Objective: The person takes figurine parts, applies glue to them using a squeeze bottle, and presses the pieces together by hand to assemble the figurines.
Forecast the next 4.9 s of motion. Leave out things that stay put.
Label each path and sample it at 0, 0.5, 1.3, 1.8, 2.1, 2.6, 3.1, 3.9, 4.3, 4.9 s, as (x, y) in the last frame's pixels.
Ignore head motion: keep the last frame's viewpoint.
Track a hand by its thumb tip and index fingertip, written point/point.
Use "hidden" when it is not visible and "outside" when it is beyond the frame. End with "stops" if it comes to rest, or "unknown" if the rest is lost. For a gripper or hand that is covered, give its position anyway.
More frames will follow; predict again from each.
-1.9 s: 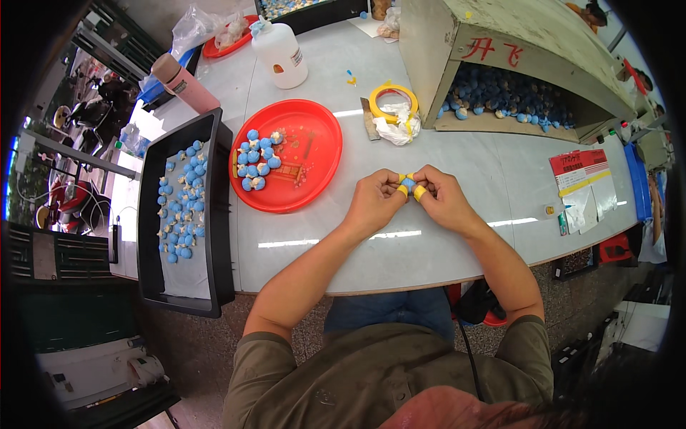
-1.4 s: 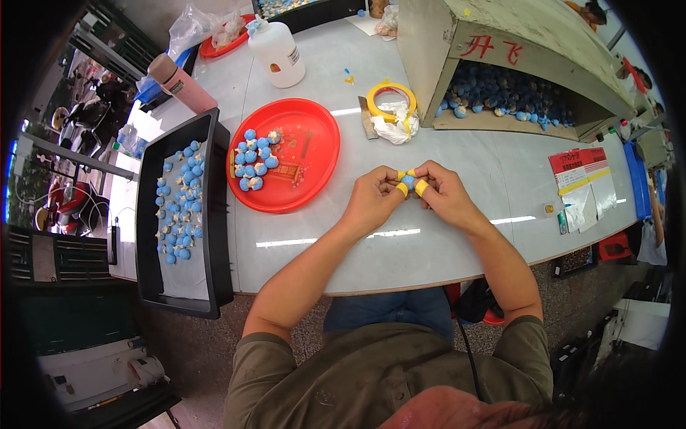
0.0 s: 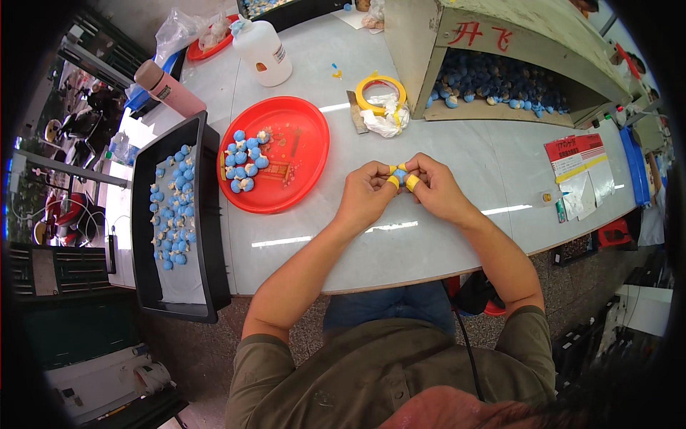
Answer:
left hand: (396, 179)/(396, 172) (395, 178)/(396, 175) (394, 175)/(395, 171) (394, 176)/(396, 170) (395, 178)/(395, 173) (395, 175)/(395, 167) (393, 178)/(395, 170) (390, 165)/(392, 158) (389, 166)/(393, 158) (398, 170)/(396, 160)

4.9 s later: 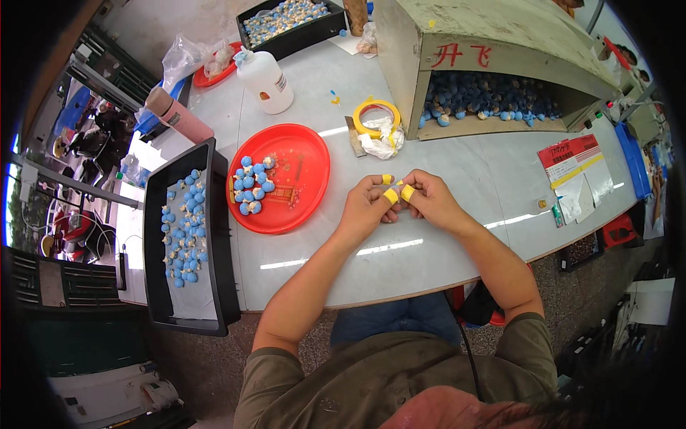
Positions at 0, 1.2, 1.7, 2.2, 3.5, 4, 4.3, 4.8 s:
blue and cream figurine: (397, 196) (303, 165) (273, 170) (270, 163) hidden hidden hidden hidden
blue and cream figurine: hidden hidden (439, 118) (442, 131) (398, 204) (400, 211) (404, 219) (405, 220)
small glue squeeze bottle with blue tip: (541, 204) (541, 204) (541, 204) (541, 204) (499, 182) (445, 221) (443, 227) (437, 230)
left hand: (395, 189)/(393, 180) (294, 166)/(311, 152) (267, 172)/(279, 154) (276, 162)/(294, 149) (396, 207)/(396, 196) (402, 215)/(402, 204) (404, 225)/(408, 210) (406, 226)/(408, 212)
right hand: (401, 187)/(401, 191) (416, 170)/(412, 164) (443, 131)/(452, 118) (440, 140)/(451, 123) (497, 185)/(511, 175) (433, 220)/(438, 206) (433, 225)/(439, 213) (426, 227)/(434, 216)

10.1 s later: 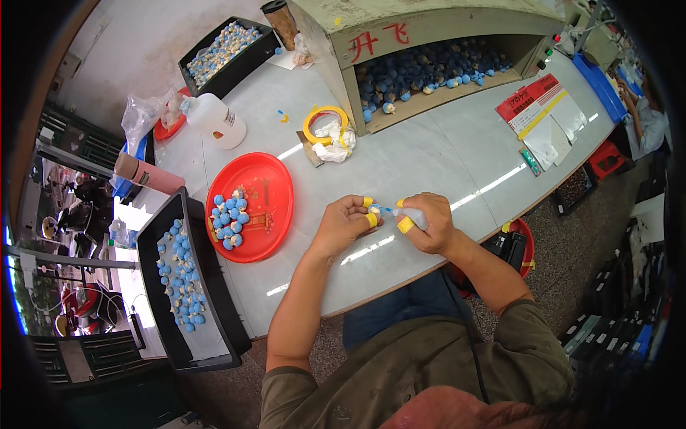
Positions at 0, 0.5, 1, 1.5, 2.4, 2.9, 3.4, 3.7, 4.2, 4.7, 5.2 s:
blue and cream figurine: (374, 211) (374, 212) (374, 209) (375, 205) (371, 202) (369, 201) (365, 200) (364, 196) (366, 196) (367, 195) (360, 190)
small glue squeeze bottle with blue tip: (413, 217) (409, 217) (420, 210) (412, 215) (421, 211) (440, 180) (515, 153) stops
left hand: (377, 215)/(374, 203) (377, 214)/(374, 204) (377, 214)/(372, 202) (379, 215)/(370, 196) (375, 212)/(366, 195) (375, 207)/(370, 196) (368, 203)/(365, 196) (365, 197)/(363, 191) stops
right hand: (401, 217)/(405, 206) (400, 217)/(404, 207) (409, 211)/(416, 198) (403, 217)/(408, 204) (409, 212)/(415, 199) (434, 183)/(443, 166) (510, 153)/(522, 145) (521, 155)/(537, 150) (446, 91)/(440, 78) (453, 93)/(449, 77) (445, 95)/(442, 88)

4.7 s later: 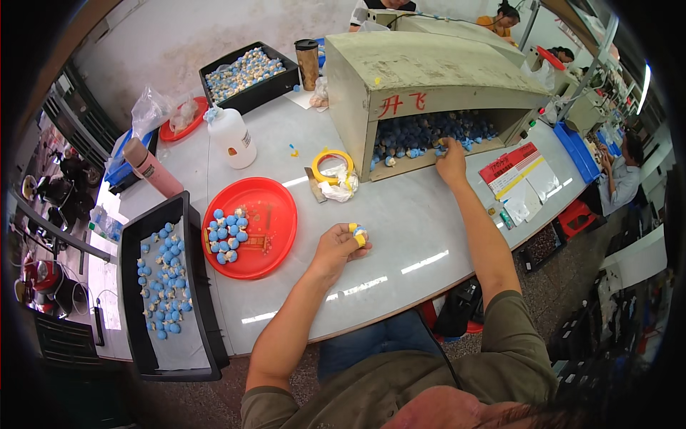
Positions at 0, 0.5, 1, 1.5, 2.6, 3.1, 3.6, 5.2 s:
blue and cream figurine: (361, 234) (355, 228) (350, 223) (350, 227) (355, 225) (358, 226) (362, 229) (365, 231)
small blue figurine piece: (441, 148) (433, 154) (377, 199) (358, 223) (362, 221) (363, 224) (363, 227) (366, 230)
right hand: (443, 155)/(443, 140) (437, 156)/(435, 149) (384, 198)/(379, 190) (363, 227)/(359, 216) (367, 222)/(363, 213) (369, 224)/(365, 214) (376, 226)/(370, 218) (380, 230)/(371, 223)

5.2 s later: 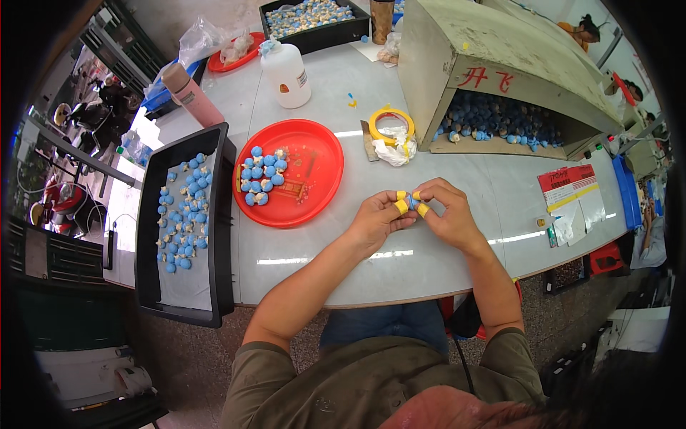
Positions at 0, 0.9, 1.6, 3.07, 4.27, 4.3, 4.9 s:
blue and cream figurine: (412, 204) (404, 207) (410, 211) (400, 210) (398, 198) stops
small blue figurine piece: (414, 203) hidden hidden hidden (399, 197) stops
left hand: (406, 202)/(408, 197) (401, 195)/(407, 202) (406, 198)/(405, 206) (399, 195)/(401, 208) (395, 198)/(394, 195) stops
right hand: (429, 207)/(421, 197) (407, 199)/(411, 204) (413, 194)/(416, 210) (410, 194)/(411, 210) (408, 199)/(404, 193) (407, 200)/(403, 194) (407, 206)/(403, 201)

